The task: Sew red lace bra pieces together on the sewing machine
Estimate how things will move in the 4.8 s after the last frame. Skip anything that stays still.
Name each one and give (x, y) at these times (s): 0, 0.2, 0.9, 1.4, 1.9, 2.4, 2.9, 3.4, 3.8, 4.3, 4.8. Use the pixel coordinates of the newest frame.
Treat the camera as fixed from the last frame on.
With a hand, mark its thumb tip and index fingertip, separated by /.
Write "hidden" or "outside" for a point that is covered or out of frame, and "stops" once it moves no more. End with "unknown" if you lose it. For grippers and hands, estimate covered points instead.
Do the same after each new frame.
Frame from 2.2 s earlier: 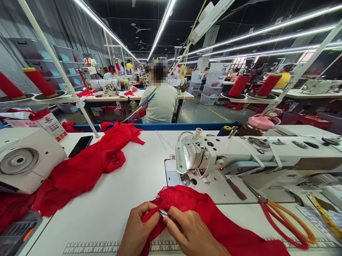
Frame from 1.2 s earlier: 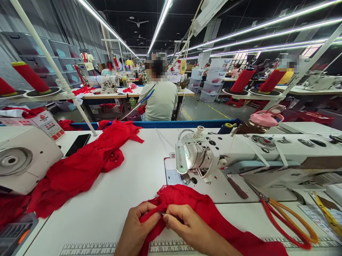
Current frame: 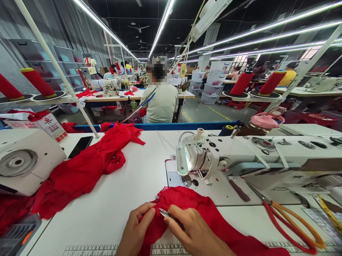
pink thread snips: (169, 215) (168, 216) (168, 216) (167, 217) (174, 213) (169, 235) (169, 233) (173, 233) (172, 232) (171, 230) (169, 222)
left hand: (158, 206)/(163, 208) (157, 206)/(162, 211) (157, 206)/(158, 220) (157, 205)/(155, 221) (158, 206)/(162, 222) (152, 221)/(158, 221) (152, 221)/(161, 217) (152, 218)/(158, 222) (154, 218)/(161, 216) (162, 215)/(159, 224) (160, 219)/(158, 224)
right hand: (167, 216)/(177, 229) (166, 218)/(175, 229) (165, 217)/(175, 229) (164, 218)/(175, 229) (162, 222)/(168, 217) (175, 225)/(163, 221) (178, 223)/(164, 219) (178, 222)/(166, 221) (179, 221)/(165, 217) (176, 217)/(164, 213) (168, 224)/(171, 229)

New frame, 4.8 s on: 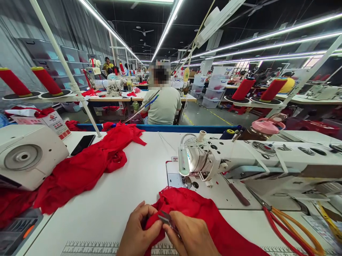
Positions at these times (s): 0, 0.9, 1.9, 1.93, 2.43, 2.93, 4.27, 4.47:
red lace bra piece: (205, 212) (202, 210) (204, 211) (204, 211) (203, 210) (204, 211) (198, 214) (203, 213)
pink thread snips: (169, 221) (168, 224) (171, 224) (171, 224) (170, 222) (167, 222) (217, 195) (217, 195)
awl with brown handle: (236, 192) (236, 192) (236, 192) (236, 192) (236, 192) (236, 192) (226, 214) (174, 220)
left hand: (160, 218)/(158, 224) (159, 222)/(155, 225) (160, 220)/(155, 225) (160, 220)/(155, 225) (160, 218)/(156, 225) (159, 219)/(155, 226) (161, 212)/(164, 215) (161, 212)/(165, 215)
right hand: (168, 223)/(171, 229) (167, 225)/(173, 234) (169, 224)/(174, 233) (169, 224)/(174, 233) (169, 222)/(172, 230) (168, 224)/(170, 231) (216, 230)/(203, 211) (180, 230)/(171, 214)

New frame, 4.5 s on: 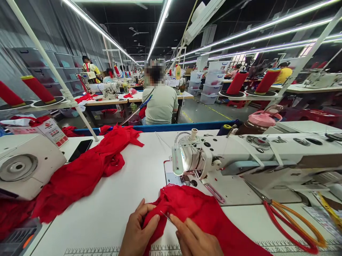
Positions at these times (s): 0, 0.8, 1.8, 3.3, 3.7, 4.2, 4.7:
awl with brown handle: (170, 220) (169, 219) (169, 219) hidden (173, 214) (170, 210) (171, 205)
left hand: (159, 213)/(163, 215) (158, 213)/(161, 219) (158, 212)/(161, 220) (159, 213)/(160, 223) (162, 218)/(161, 222) (164, 218)/(162, 225) (163, 221)/(162, 227)

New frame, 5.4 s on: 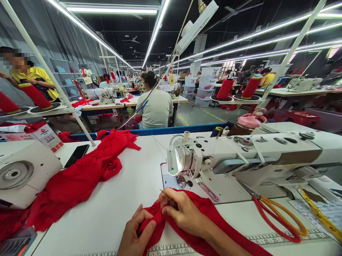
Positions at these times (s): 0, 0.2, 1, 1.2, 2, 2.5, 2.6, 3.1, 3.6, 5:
red lace bra piece: (202, 209) (200, 207) (195, 207) (195, 208) (195, 207) (195, 207) (196, 206) (176, 204) (177, 202) (181, 219)
awl with brown handle: (167, 196) (167, 196) (166, 197) (166, 198) hidden hidden hidden (165, 221) (166, 220) hidden
left hand: (154, 220)/(156, 227) (155, 221)/(156, 223) (152, 217)/(156, 219) (152, 214)/(157, 217) (150, 217)/(151, 223) (149, 224)/(158, 224) (150, 228)/(159, 221) (151, 232)/(157, 217) (155, 238)/(157, 218) (152, 209)/(157, 219)
right hand: (166, 211)/(160, 208) (165, 211)/(160, 204) (168, 212)/(163, 219) (167, 212)/(162, 218) (163, 217)/(155, 205) (172, 210)/(166, 216) (173, 210)/(167, 216) (169, 221)/(177, 235) (168, 216)/(178, 232) (216, 195)/(210, 194)

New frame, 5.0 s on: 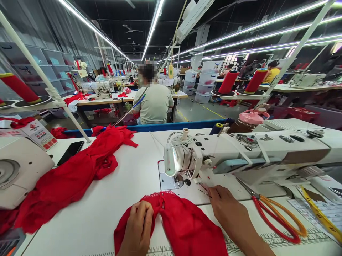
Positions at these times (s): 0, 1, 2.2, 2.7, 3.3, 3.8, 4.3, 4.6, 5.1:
red lace bra piece: (178, 220) (174, 209) (170, 225) (166, 210) (174, 199) (174, 196) stops
pink thread snips: (206, 189) (171, 216) (219, 192) stops
awl with brown handle: hidden (184, 239) hidden hidden (163, 209) (162, 204) stops
left hand: (148, 210)/(152, 220) (148, 212)/(154, 219) (160, 202)/(154, 208) (160, 198)/(159, 203) (160, 198)/(157, 204) stops
right hand: (216, 195)/(209, 193) (175, 224)/(174, 224) (167, 201)/(158, 193) (166, 193)/(162, 193) (163, 210)/(170, 231) (164, 207)/(170, 226) (165, 207)/(171, 224) (164, 207)/(169, 224) (161, 205)/(170, 219)

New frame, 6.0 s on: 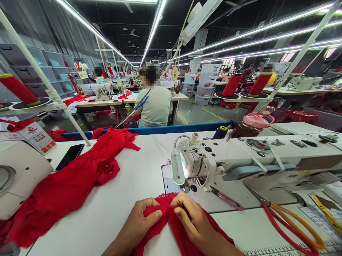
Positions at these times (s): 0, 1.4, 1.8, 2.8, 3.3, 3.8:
red lace bra piece: (171, 217) (197, 215) (187, 250) (170, 245) (176, 253) outside
left hand: (166, 210)/(160, 218) (173, 224)/(167, 230) (173, 251)/(166, 246) (172, 245)/(169, 252) (190, 243)/(175, 254) (182, 242)/(176, 249)
right hand: (174, 207)/(175, 217) (177, 214)/(172, 225) (179, 208)/(176, 222) (186, 248)/(181, 238) (188, 239)/(185, 248) (189, 244)/(181, 244)

